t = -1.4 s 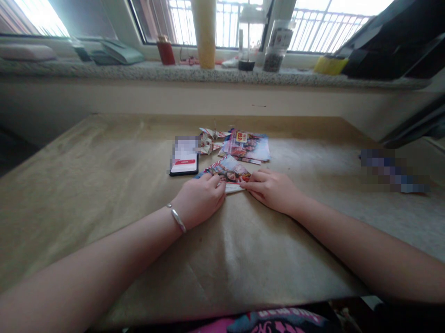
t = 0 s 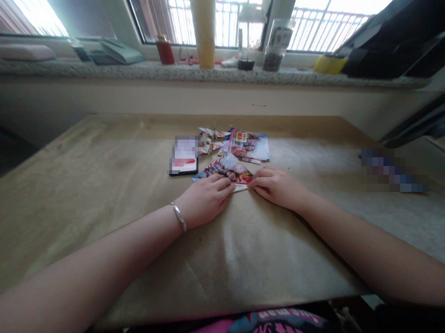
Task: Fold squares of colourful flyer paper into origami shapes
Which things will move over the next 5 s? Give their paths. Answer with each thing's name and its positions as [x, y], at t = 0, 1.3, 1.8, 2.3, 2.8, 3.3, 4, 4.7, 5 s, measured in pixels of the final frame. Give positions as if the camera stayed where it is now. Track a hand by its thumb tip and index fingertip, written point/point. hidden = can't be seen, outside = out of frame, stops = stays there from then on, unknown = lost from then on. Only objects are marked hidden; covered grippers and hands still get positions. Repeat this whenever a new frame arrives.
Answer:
right hand: [253, 187]/[248, 190] [253, 191]/[242, 193] [260, 189]/[250, 192] [265, 186]/[256, 190] [270, 184]/[262, 190] [273, 181]/[269, 185] [255, 193]/[240, 192] stops

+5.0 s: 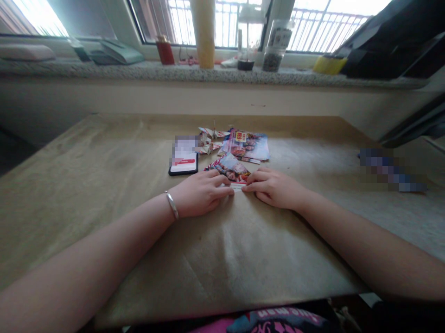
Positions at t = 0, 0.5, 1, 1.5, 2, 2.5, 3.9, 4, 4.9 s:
left hand: [223, 197]/[234, 194] [223, 193]/[231, 193] [223, 193]/[231, 193] [223, 194]/[239, 194] [225, 191]/[238, 187] [229, 196]/[241, 190] [211, 193]/[231, 191] [211, 193]/[231, 191] [206, 189]/[221, 193]
right hand: [254, 190]/[242, 193] [253, 192]/[244, 193] [249, 188]/[243, 189] [256, 191]/[254, 194] [253, 187]/[250, 191] stops

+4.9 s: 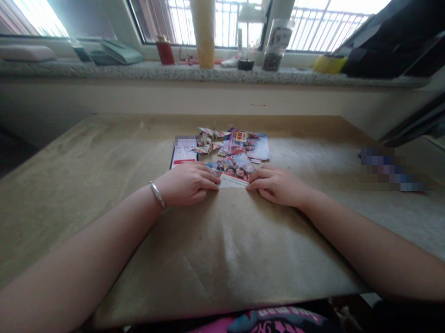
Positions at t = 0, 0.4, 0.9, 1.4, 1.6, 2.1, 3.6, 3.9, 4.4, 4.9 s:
partly folded colourful flyer square: [236, 171] [236, 171] [236, 171] [238, 171] [240, 172] [245, 183] [236, 184] [238, 183] [247, 184] [251, 179]
left hand: [206, 189]/[221, 193] [203, 188]/[217, 194] [201, 188]/[213, 194] [214, 190]/[223, 185] [221, 198]/[229, 182] [222, 202]/[228, 190] [224, 200]/[236, 190] [223, 206]/[237, 189] [224, 191]/[227, 192] [222, 196]/[233, 186]
right hand: [258, 188]/[247, 192] [265, 188]/[254, 193] [271, 185]/[265, 194] [277, 180]/[271, 189] [273, 176]/[265, 180] [259, 181]/[251, 179] [256, 195]/[251, 198] [255, 197]/[252, 201] [253, 187]/[257, 193] [257, 177]/[260, 183]

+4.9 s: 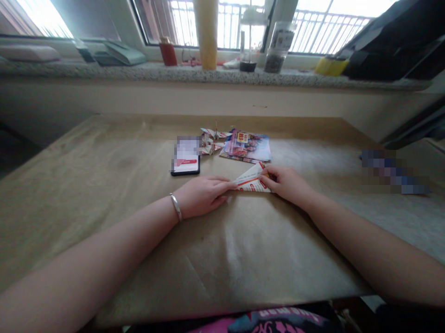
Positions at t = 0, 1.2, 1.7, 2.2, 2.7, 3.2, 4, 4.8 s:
partly folded colourful flyer square: [254, 180] [246, 181] stops
left hand: [226, 197]/[237, 187] [231, 203]/[244, 191] [228, 198]/[237, 196] [229, 198]/[235, 196] [226, 198]/[233, 198] [226, 198]/[237, 195] [222, 197]/[234, 198] [214, 198]/[228, 201]
right hand: [260, 178]/[264, 184] [245, 185]/[248, 186] [245, 186]/[248, 186] stops

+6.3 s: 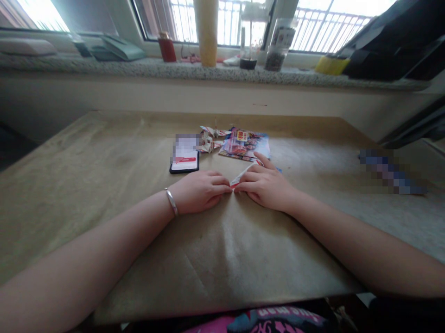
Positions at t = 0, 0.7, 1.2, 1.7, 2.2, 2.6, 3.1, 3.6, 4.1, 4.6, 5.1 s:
left hand: [223, 195]/[234, 193] [224, 196]/[236, 193] [215, 195]/[229, 196] [212, 194]/[226, 196] [211, 194]/[226, 195] [210, 194]/[226, 196] [209, 195]/[225, 196] [209, 198]/[224, 197] [209, 197]/[221, 198] [208, 196]/[219, 198] [207, 196]/[217, 198]
right hand: [245, 188]/[234, 191] [249, 190]/[238, 193] [249, 190]/[241, 192] [251, 189]/[245, 191] [256, 188]/[249, 191] [260, 188]/[253, 192] [266, 187]/[258, 192] [270, 187]/[261, 193] [275, 187]/[266, 193] [279, 187]/[270, 192] [283, 186]/[274, 192]

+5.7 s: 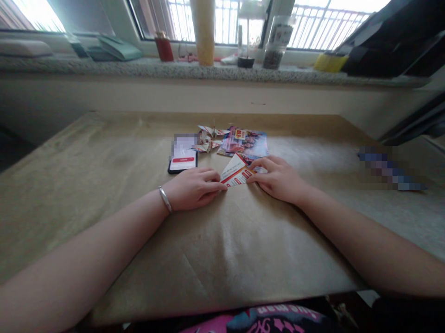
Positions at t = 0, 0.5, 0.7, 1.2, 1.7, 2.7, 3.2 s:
partly folded colourful flyer square: [239, 172] [239, 172] [238, 172] [233, 177] [233, 177] [233, 182] [234, 182]
left hand: [218, 193]/[227, 190] [214, 190]/[218, 193] [212, 190]/[216, 195] [216, 190]/[220, 193] [217, 191]/[226, 190] [223, 197]/[239, 188] [225, 197]/[229, 190]
right hand: [256, 179]/[247, 182] [265, 182]/[256, 185] [268, 182]/[261, 185] [255, 179]/[244, 171] [254, 176]/[243, 166] [248, 189]/[237, 181] [247, 188]/[233, 178]

